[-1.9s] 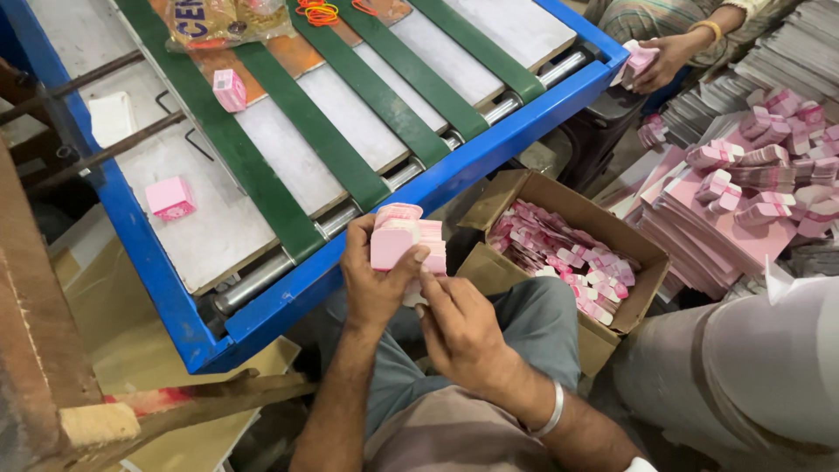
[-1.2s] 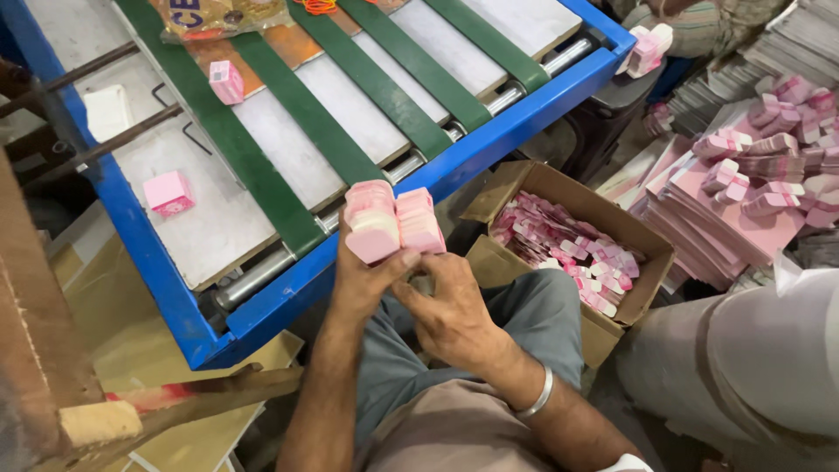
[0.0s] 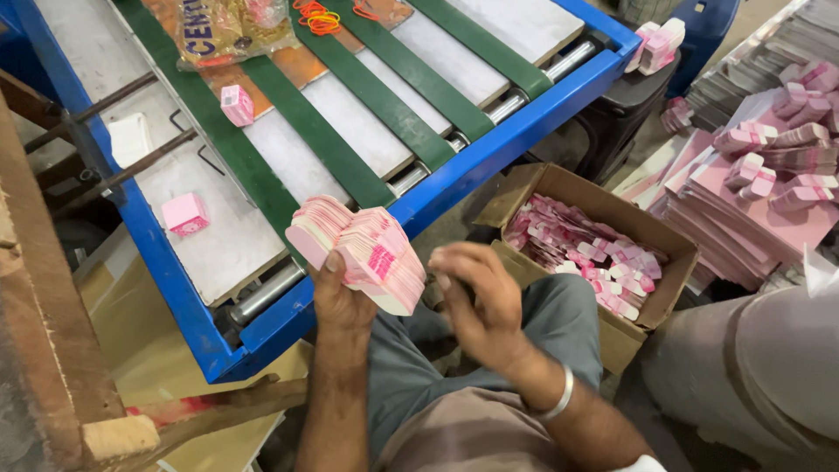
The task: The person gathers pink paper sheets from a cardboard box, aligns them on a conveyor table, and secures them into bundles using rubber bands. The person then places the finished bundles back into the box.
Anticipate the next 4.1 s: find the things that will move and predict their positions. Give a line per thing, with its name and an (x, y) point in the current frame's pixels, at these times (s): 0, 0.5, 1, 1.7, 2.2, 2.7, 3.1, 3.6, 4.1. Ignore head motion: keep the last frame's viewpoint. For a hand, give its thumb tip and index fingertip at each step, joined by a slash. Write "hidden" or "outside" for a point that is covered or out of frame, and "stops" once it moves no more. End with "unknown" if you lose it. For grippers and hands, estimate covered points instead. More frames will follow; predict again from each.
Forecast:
banded bundle of pink paper sheets: (359, 250) (369, 250) (379, 245) (384, 242) (381, 235) (388, 233) (395, 227) (395, 234) (449, 104)
left hand: (334, 258)/(331, 209) (343, 248)/(349, 209) (349, 238)/(358, 202) (348, 231)/(357, 203) (362, 232)/(357, 201) (380, 231)/(365, 206) (366, 223)/(368, 202) (372, 227)/(372, 202) (373, 228)/(318, 171)
right hand: (442, 276)/(436, 263) (439, 282)/(426, 267) (456, 297)/(452, 289) (449, 292)/(446, 288) (449, 303)/(449, 296) (438, 289)/(457, 298) (419, 288)/(423, 284) (462, 279)/(470, 234) (469, 139)/(496, 71)

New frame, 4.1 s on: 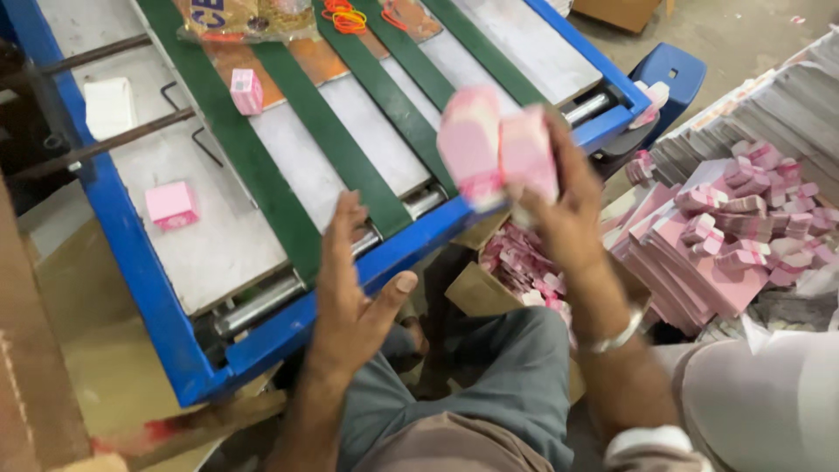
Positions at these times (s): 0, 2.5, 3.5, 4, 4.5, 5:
banded bundle of pink paper sheets: (496, 148) outside hidden hidden hidden hidden
left hand: (411, 282)/(348, 204) (425, 307)/(387, 252) (422, 296)/(381, 242) (426, 319)/(393, 266) (429, 330)/(402, 275) (521, 283)/(515, 245)
right hand: (515, 192)/(548, 122) (501, 3)/outside (481, 373)/(488, 343) (556, 383)/(574, 365) (618, 378)/(631, 368) (610, 297)/(614, 288)

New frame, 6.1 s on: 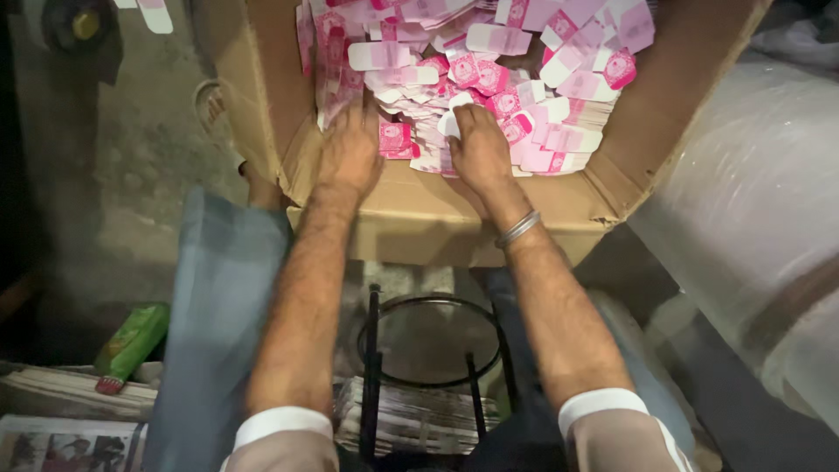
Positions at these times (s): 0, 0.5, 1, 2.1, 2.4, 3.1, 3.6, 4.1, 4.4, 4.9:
left hand: (376, 150)/(370, 100) (405, 140)/(422, 76) (420, 145)/(427, 69) (482, 154)/(498, 108) (484, 137)/(494, 116) unknown
right hand: (452, 141)/(456, 109) (456, 148)/(450, 91) (460, 149)/(460, 88) unknown

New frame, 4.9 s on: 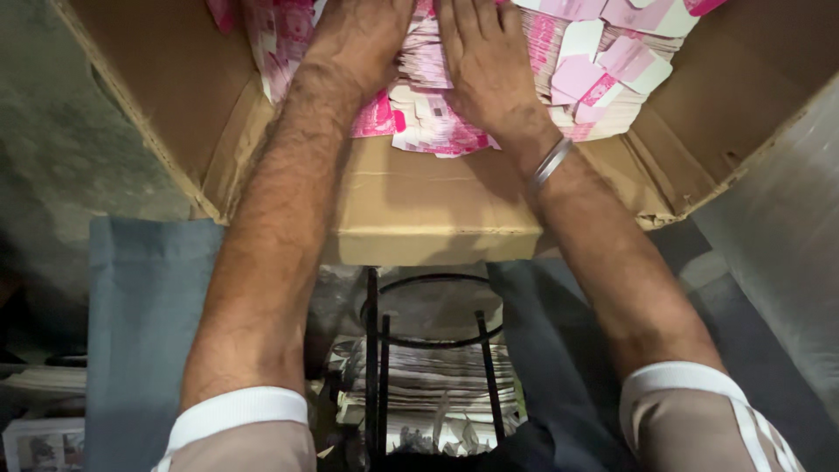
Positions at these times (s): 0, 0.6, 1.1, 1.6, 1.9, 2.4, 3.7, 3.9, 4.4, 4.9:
left hand: (384, 51)/(399, 7) (382, 51)/(394, 20) (421, 97)/(422, 5) (435, 76)/outside (424, 44)/outside (447, 61)/outside (434, 65)/(495, 1) (439, 82)/(495, 2) (432, 69)/outside (460, 30)/(470, 6)
right hand: (446, 88)/outside (463, 66)/outside (445, 70)/outside (448, 80)/outside (504, 57)/(504, 3) (505, 93)/(520, 16) (502, 89)/(511, 67) (503, 91)/(511, 66) (497, 81)/(503, 58) (507, 77)/(509, 51)

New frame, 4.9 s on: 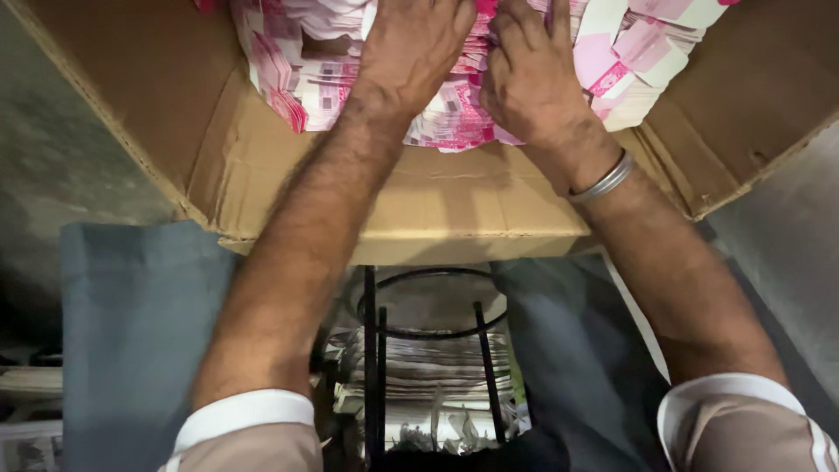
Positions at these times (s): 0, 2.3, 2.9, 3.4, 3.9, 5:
large stack of pink paper sheets: hidden (379, 44) hidden hidden (371, 88) hidden
small stack of pink paper sheets: hidden (464, 44) (419, 93) (436, 104) (616, 137) outside
left hand: (449, 31)/(458, 6) (358, 71)/(364, 31) unknown
right hand: (499, 76)/(500, 50) (495, 79)/(492, 59) (466, 102)/(455, 75) (508, 121)/(500, 102) (612, 208)/(622, 187) outside

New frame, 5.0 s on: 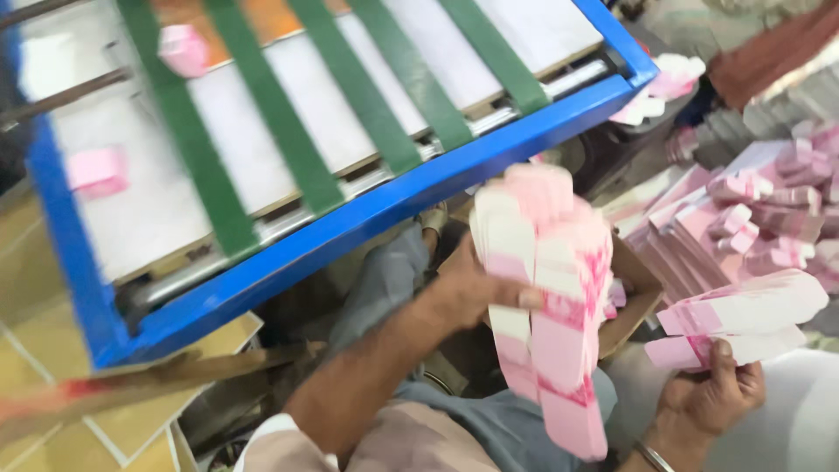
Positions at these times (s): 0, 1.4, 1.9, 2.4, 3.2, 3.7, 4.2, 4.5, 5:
large stack of pink paper sheets: (547, 295) (402, 29) (401, 22) outside outside outside outside outside outside
small stack of pink paper sheets: (737, 319) (434, 131) (385, 88) (396, 38) (392, 47) (389, 45) (393, 52) stops
loose pink and white paper sheets: hidden hidden hidden hidden (300, 66) (320, 51) outside hidden hidden
left hand: (531, 301)/(536, 212) (384, 83)/outside (385, 70)/(379, 7) (376, 27)/outside outside (308, 76)/(302, 62) outside outside outside
right hand: (714, 345)/(737, 327) (497, 154)/(486, 127) (439, 99)/(425, 73) (422, 66)/(417, 28) (430, 65)/(435, 37) (435, 54)/(441, 27) (438, 56)/(444, 34) stops

